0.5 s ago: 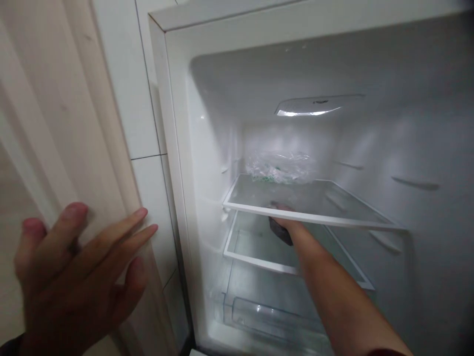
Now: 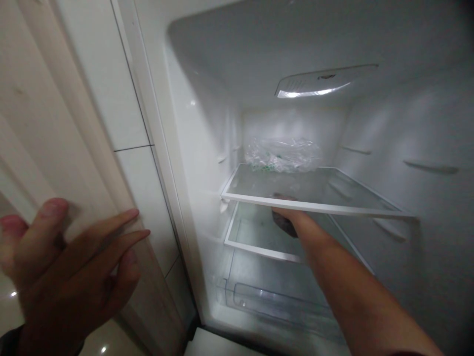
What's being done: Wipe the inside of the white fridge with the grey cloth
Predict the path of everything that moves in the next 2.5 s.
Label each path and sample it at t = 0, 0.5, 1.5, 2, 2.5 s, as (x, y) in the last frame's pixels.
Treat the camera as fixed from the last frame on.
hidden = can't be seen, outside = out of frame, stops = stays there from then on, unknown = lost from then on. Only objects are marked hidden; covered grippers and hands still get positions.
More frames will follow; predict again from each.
grey cloth: hidden (258, 233) (286, 258) (239, 209) (237, 208)

